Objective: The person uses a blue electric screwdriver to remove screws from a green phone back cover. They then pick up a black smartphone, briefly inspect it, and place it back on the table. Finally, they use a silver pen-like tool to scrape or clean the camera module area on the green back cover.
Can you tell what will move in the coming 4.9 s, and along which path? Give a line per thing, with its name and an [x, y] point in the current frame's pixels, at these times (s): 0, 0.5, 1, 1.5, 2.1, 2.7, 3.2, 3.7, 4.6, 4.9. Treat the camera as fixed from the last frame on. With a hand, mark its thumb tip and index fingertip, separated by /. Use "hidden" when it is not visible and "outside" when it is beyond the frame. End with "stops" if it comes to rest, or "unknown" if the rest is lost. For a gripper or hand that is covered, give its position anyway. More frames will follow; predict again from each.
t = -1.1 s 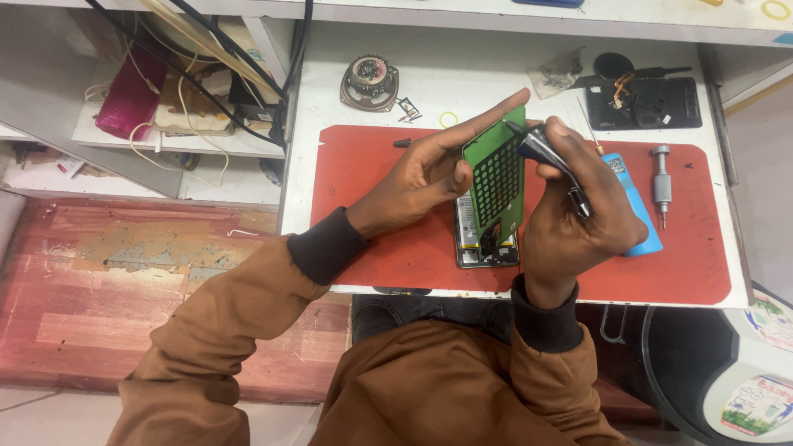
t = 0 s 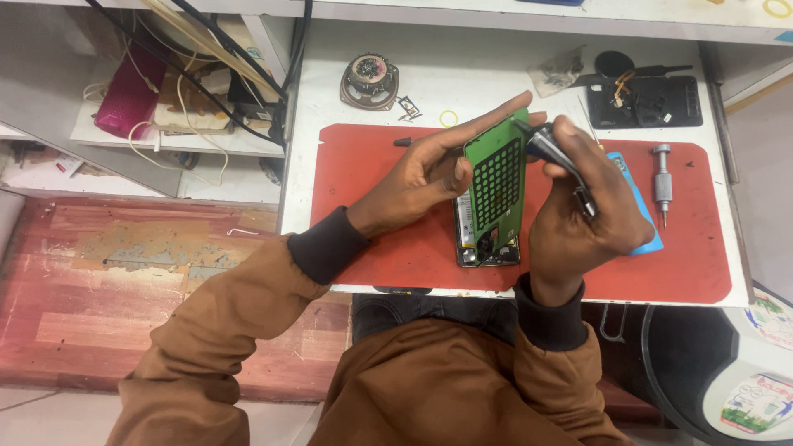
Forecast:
green phone back cover: [497, 181] [497, 181] [498, 182] [496, 182] [498, 181] [537, 158] [506, 201] [476, 192] [466, 163] [467, 163]
black glue tube: [559, 157] [555, 161] [562, 159] [569, 153] [571, 152] [660, 162] [639, 148] [642, 146] [453, 203] [454, 204]
left hand: [470, 174]/[512, 105] [466, 174]/[513, 106] [461, 174]/[514, 107] [465, 173]/[513, 107] [467, 175]/[514, 104] [485, 200]/[483, 69] [460, 121]/[539, 177] [471, 132]/[533, 144] [456, 126]/[497, 111] [456, 126]/[497, 113]
right hand: [566, 150]/[571, 125] [562, 149]/[567, 126] [571, 147]/[577, 125] [573, 147]/[579, 123] [578, 148]/[586, 128] [673, 183]/[685, 148] [667, 166]/[652, 142] [658, 159]/[665, 117] [447, 193]/[445, 171] [450, 194]/[444, 170]

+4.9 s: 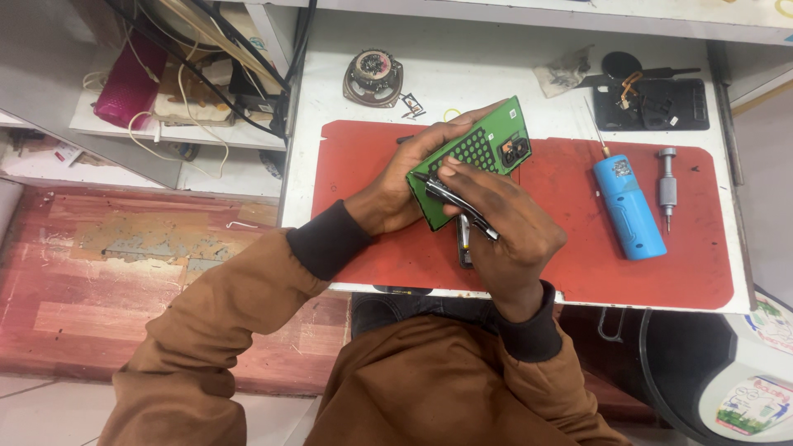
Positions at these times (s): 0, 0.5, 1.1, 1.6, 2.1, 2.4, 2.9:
black glue tube: [456, 202] [457, 202] [459, 201] [463, 196] [461, 199] [465, 196] [470, 194]
right hand: [452, 192]/[448, 168] [454, 192]/[450, 168] [456, 192]/[450, 167] [462, 188]/[456, 162] [465, 188]/[457, 162] [479, 190]/[462, 157] [479, 191]/[465, 158]

